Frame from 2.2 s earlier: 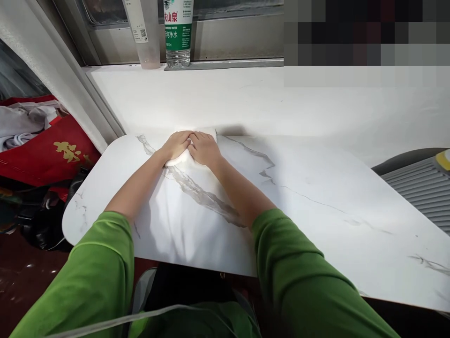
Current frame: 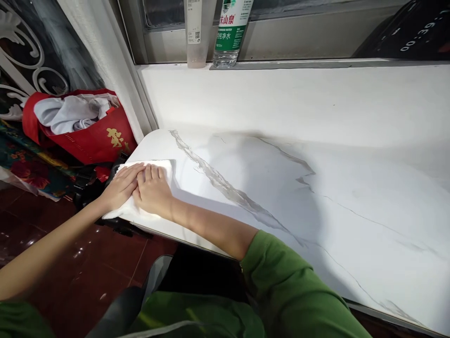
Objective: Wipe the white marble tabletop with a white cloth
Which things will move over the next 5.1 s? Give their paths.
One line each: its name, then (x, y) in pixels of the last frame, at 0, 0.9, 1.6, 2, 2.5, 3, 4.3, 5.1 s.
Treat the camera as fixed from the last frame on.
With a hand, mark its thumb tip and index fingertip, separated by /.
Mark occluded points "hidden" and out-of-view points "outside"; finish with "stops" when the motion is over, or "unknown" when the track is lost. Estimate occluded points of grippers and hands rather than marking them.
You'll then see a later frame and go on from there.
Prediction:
folded white cloth: (141, 192) (171, 140) (178, 205) (200, 158) (217, 152) (230, 223) (283, 213) (284, 154)
left hand: (138, 179)/(147, 168) (170, 133)/(177, 127) (176, 196)/(185, 181) (199, 151)/(205, 144) (214, 145)/(221, 140) (229, 214)/(239, 194) (287, 206)/(286, 186) (284, 144)/(288, 138)
right hand: (136, 187)/(142, 170) (170, 135)/(172, 130) (176, 204)/(178, 184) (201, 154)/(197, 147) (218, 148)/(214, 141) (231, 223)/(223, 199) (290, 213)/(277, 188) (289, 147)/(275, 139)

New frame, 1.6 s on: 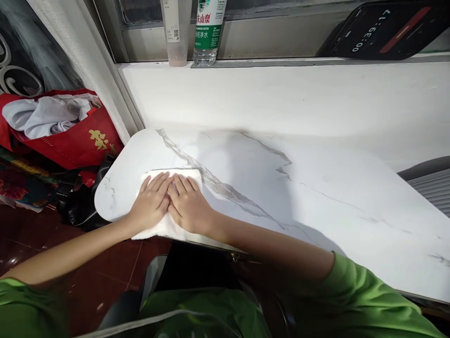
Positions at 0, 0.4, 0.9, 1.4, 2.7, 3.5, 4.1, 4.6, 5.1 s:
folded white cloth: (169, 204) (188, 156) (204, 149) (219, 216) (266, 203) (264, 147) (302, 197) (310, 188) (295, 153)
left hand: (166, 195)/(175, 180) (186, 149)/(192, 142) (200, 143)/(207, 137) (218, 208)/(226, 189) (269, 196)/(267, 177) (263, 138)/(267, 133) (308, 188)/(309, 173) (314, 176)/(313, 162) (298, 144)/(300, 136)
right hand: (167, 204)/(167, 184) (189, 153)/(185, 145) (204, 146)/(200, 139) (221, 216)/(212, 194) (272, 202)/(260, 180) (268, 141)/(256, 134) (310, 194)/(295, 175) (320, 180)/(299, 163) (303, 148)/(288, 139)

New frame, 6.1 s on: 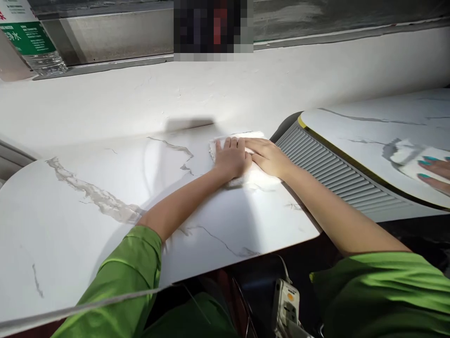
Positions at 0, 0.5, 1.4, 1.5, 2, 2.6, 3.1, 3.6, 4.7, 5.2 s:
folded white cloth: (245, 161) (226, 140) (215, 212) (208, 195) (192, 145) (188, 200) (173, 201) (160, 154) (148, 198) (144, 155)
left hand: (244, 152)/(242, 140) (224, 131)/(224, 122) (215, 206)/(213, 183) (209, 190)/(208, 170) (188, 136)/(191, 129) (185, 193)/(187, 174) (170, 194)/(174, 176) (155, 146)/(161, 138) (142, 191)/(148, 174) (138, 149)/(145, 141)
right hand: (250, 153)/(235, 146) (228, 132)/(218, 128) (219, 207)/(203, 190) (213, 190)/(199, 177) (193, 137)/(184, 132) (190, 196)/(180, 179) (174, 197)/(166, 183) (160, 148)/(154, 143) (148, 193)/(142, 181) (144, 151)/(137, 145)

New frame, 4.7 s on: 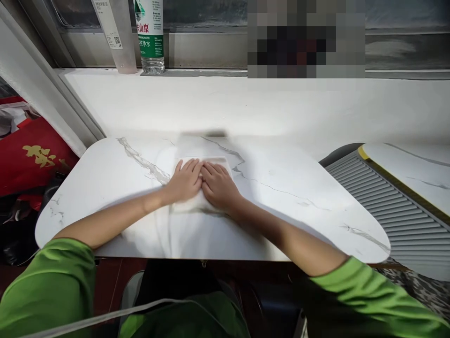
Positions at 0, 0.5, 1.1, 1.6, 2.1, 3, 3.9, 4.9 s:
folded white cloth: (200, 185) (197, 148) (192, 206) (177, 178) (176, 150) (156, 182) (130, 183) (125, 153)
left hand: (199, 177)/(204, 164) (194, 141)/(200, 135) (190, 199)/(195, 181) (175, 171)/(181, 160) (173, 144)/(180, 137) (153, 175)/(157, 162) (127, 179)/(135, 165) (123, 147)/(130, 139)
right hand: (204, 180)/(196, 169) (198, 144)/(191, 138) (193, 202)/(188, 186) (179, 176)/(172, 165) (177, 147)/(171, 142) (158, 178)/(151, 169) (128, 184)/(130, 169) (123, 148)/(124, 143)

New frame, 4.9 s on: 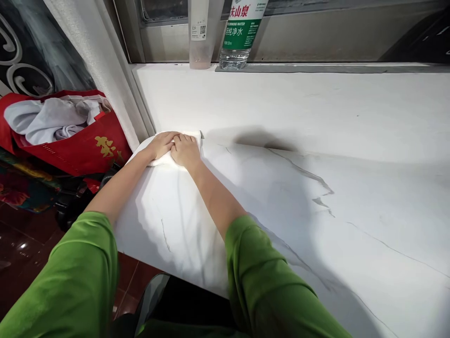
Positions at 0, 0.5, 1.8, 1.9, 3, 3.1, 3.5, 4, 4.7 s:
folded white cloth: (174, 149) (179, 179) (204, 157) (206, 164) (216, 164) (218, 158) (220, 160) (233, 221) (251, 168)
left hand: (173, 143)/(181, 135) (177, 174)/(183, 160) (204, 151)/(210, 143) (206, 159)/(211, 149) (216, 157)/(221, 148) (218, 151)/(224, 144) (219, 153)/(224, 145) (232, 214)/(235, 193) (251, 161)/(255, 154)
right hand: (174, 145)/(174, 139) (180, 178)/(178, 168) (207, 155)/(203, 148) (209, 163)/(205, 154) (219, 161)/(212, 154) (222, 155)/(213, 148) (224, 156)/(215, 150) (239, 219)/(224, 201) (256, 165)/(244, 156)

